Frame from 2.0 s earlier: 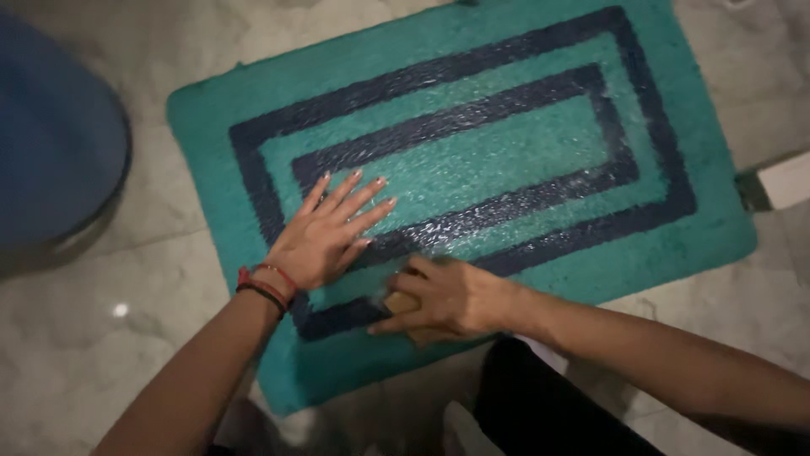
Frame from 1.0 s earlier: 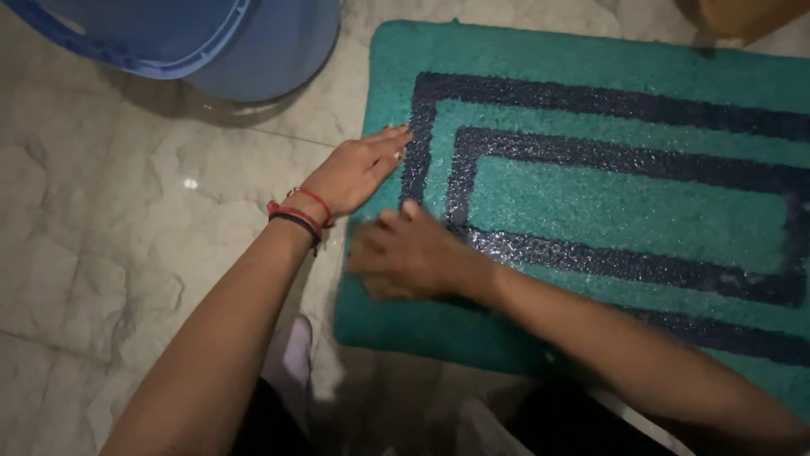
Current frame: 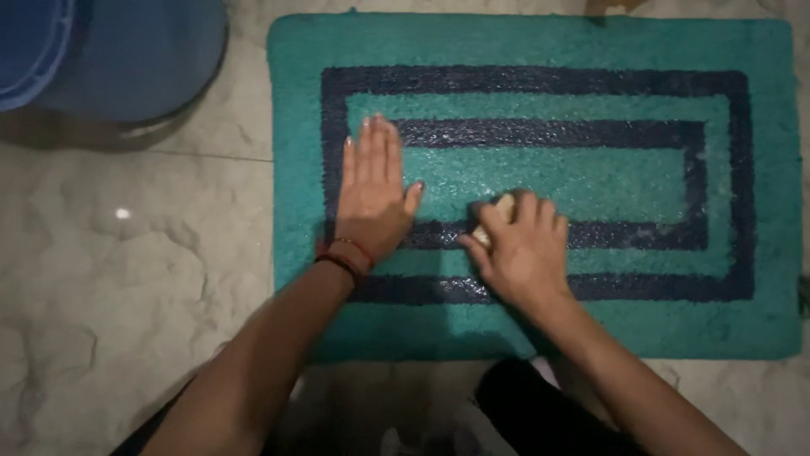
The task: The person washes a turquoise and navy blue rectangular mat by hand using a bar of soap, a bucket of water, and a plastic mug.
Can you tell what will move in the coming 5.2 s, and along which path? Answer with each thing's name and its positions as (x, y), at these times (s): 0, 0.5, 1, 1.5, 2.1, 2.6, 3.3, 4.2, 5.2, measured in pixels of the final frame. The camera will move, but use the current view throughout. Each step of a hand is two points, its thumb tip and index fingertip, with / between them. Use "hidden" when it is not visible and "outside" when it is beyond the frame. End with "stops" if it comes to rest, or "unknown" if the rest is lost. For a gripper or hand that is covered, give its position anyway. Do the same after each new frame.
tan rectangular bar of soap: (504, 224) (651, 219) (601, 215) (541, 230) (689, 193) (510, 171) (668, 136) (463, 120) (706, 103)
left hand: (420, 182)/(388, 122) (510, 230)/(510, 161) (472, 192)/(488, 136) (491, 177)/(479, 114) (530, 235)/(570, 181) (444, 155)/(449, 96) (529, 202)/(542, 136) (391, 118)/(366, 60) (504, 175)/(504, 106)
right hand: (465, 239)/(479, 210) (603, 209)/(641, 193) (543, 212)/(584, 189) (499, 241)/(523, 207) (644, 166)/(703, 168) (461, 185)/(494, 160) (620, 135)/(677, 93) (421, 139)/(436, 87) (656, 97)/(708, 72)

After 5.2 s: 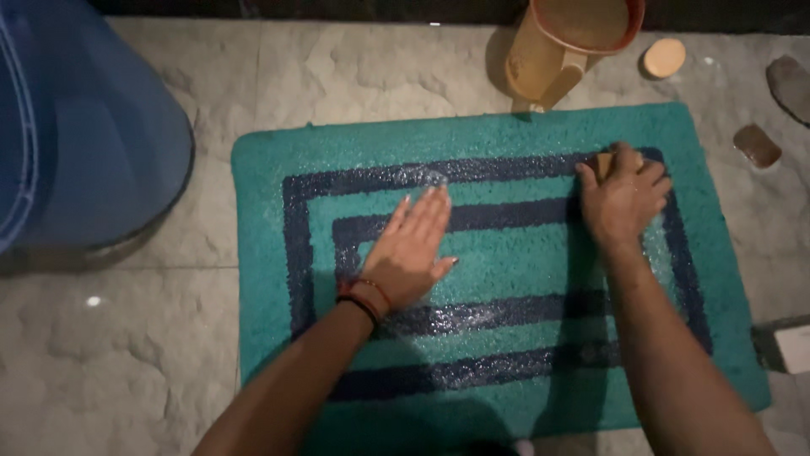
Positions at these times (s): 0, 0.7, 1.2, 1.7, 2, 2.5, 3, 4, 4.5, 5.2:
tan rectangular bar of soap: (618, 172) (432, 176) (336, 190) (302, 269) (334, 310) (436, 319) (578, 289) (493, 275) (641, 223) (490, 226)
left hand: (456, 255)/(446, 196) (355, 213)/(338, 167) (292, 221)/(281, 185) (249, 218)/(273, 196) (312, 245)/(302, 208) (390, 263)/(370, 213) (485, 298)/(491, 239) (429, 242)/(428, 192) (436, 242)/(434, 191) (429, 235)/(428, 192)
right hand: (577, 170)/(612, 148) (401, 185)/(419, 143) (305, 218)/(300, 167) (281, 306)/(276, 266) (312, 339)/(299, 310) (411, 348)/(404, 316) (536, 295)/(561, 267) (455, 290)/(474, 249) (596, 219)/(634, 195) (454, 242)/(470, 194)

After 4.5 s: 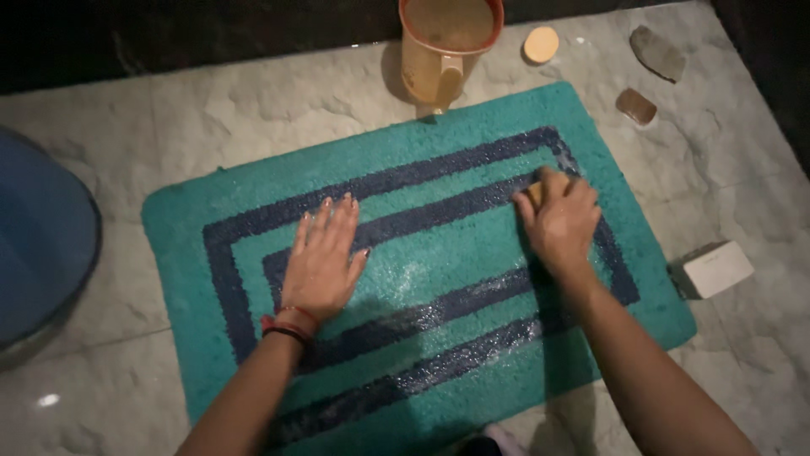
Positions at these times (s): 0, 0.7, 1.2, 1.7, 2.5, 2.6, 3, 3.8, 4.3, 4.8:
tan rectangular bar of soap: (551, 195) (412, 227) (531, 162) (393, 205) (505, 152) (527, 150) (570, 186) (564, 268) (478, 298) (529, 229)
left hand: (364, 253)/(351, 203) (355, 248)/(345, 205) (356, 246)/(345, 204) (364, 247)/(332, 196) (363, 250)/(344, 202) (365, 250)/(344, 202) (368, 251)/(347, 199) (391, 269)/(381, 212) (399, 279)/(396, 224) (397, 306)/(406, 253)
right hand: (512, 199)/(539, 170) (380, 250)/(386, 199) (500, 162)/(528, 132) (365, 221)/(376, 176) (471, 157)/(496, 131) (493, 154)/(518, 130) (537, 187)/(558, 172) (531, 270)/(549, 247) (444, 322)/(451, 287) (494, 222)/(525, 201)

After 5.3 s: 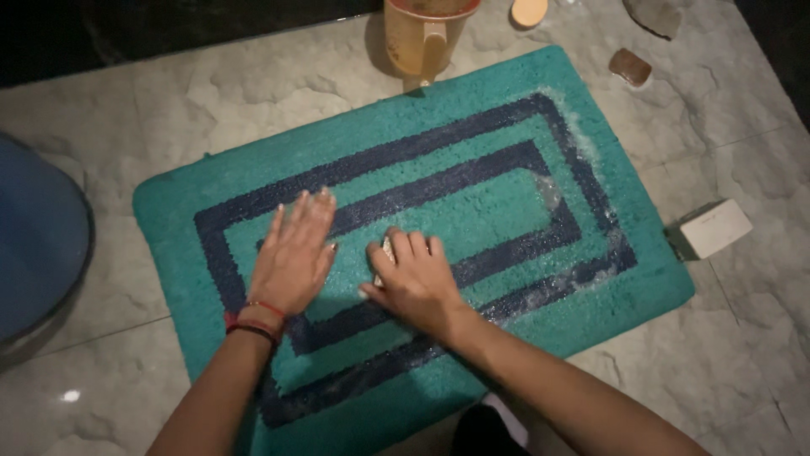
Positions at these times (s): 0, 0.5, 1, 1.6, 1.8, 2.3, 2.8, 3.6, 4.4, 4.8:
tan rectangular bar of soap: (399, 262) (482, 181) (521, 202) (502, 230) (518, 203) (394, 248) (418, 218) (515, 202) (514, 219) (452, 260)
left hand: (334, 246)/(331, 195) (363, 234)/(338, 182) (432, 284)/(437, 225) (385, 247)/(388, 197) (354, 240)/(351, 189) (311, 244)/(308, 205) (322, 248)/(302, 202) (448, 279)/(456, 227) (334, 260)/(322, 209) (419, 344)/(403, 285)
right hand: (363, 285)/(375, 244) (441, 199)/(462, 159) (489, 211)/(505, 181) (464, 249)/(476, 216) (480, 209)/(510, 178) (359, 262)/(376, 232) (384, 238)/(402, 211) (482, 208)/(503, 183) (482, 219)/(512, 186) (425, 276)/(439, 232)

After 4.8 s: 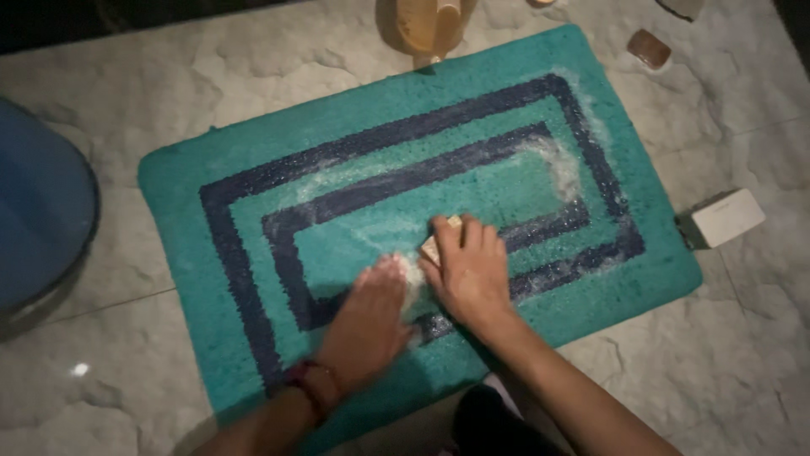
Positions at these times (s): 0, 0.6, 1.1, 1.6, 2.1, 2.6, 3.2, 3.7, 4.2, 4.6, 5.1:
tan rectangular bar of soap: (451, 244) (564, 209) (572, 217) (609, 241) (629, 252) (626, 254) (625, 257) (624, 256) (574, 268) (501, 278) (501, 278)
left hand: (415, 327)/(401, 269) (461, 287)/(481, 240) (497, 243)/(523, 195) (537, 235)/(574, 197) (585, 240)/(621, 202) (571, 191)/(600, 154) (526, 140)/(548, 95) (470, 128)/(478, 83) (388, 160)/(387, 108) (358, 198)/(352, 146) (359, 197)/(353, 142)
right hand: (422, 261)/(438, 217) (526, 215)/(553, 182) (537, 222)/(563, 192) (575, 239)/(608, 214) (597, 246)/(632, 222) (592, 250)/(629, 227) (590, 254)/(628, 230) (590, 256)/(629, 231) (541, 265)/(579, 240) (521, 264)/(553, 237) (569, 231)/(647, 229)

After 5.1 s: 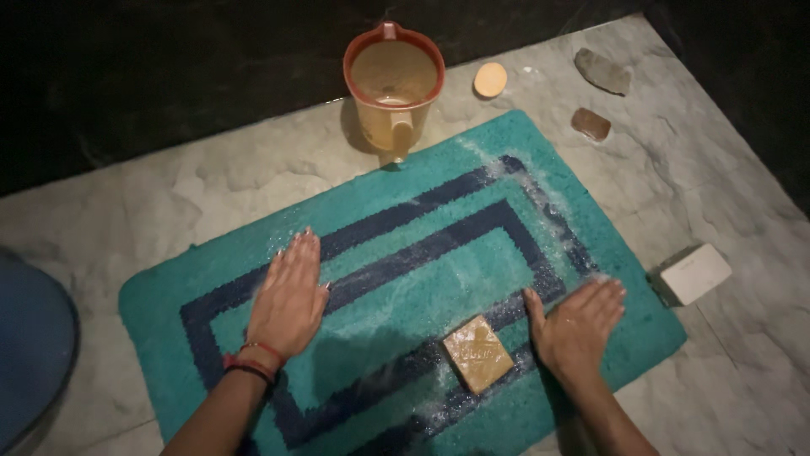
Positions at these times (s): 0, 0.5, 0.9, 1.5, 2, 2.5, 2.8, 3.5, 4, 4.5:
left hand: (325, 286)/(313, 237) (323, 281)/(308, 232) (322, 287)/(309, 238) (319, 286)/(304, 234) (313, 291)/(296, 241) (311, 301)/(291, 249) (308, 301)/(292, 250) (243, 323)/(217, 275) (193, 344)/(153, 297) (163, 346)/(114, 305)
right hand: (531, 288)/(603, 275) (507, 234)/(572, 217) (476, 188)/(542, 173) (431, 157)/(487, 131) (390, 204)/(421, 156) (336, 252)/(356, 191) (313, 262)/(322, 209) (249, 301)/(235, 246) (198, 321)/(174, 268) (172, 338)/(134, 288)

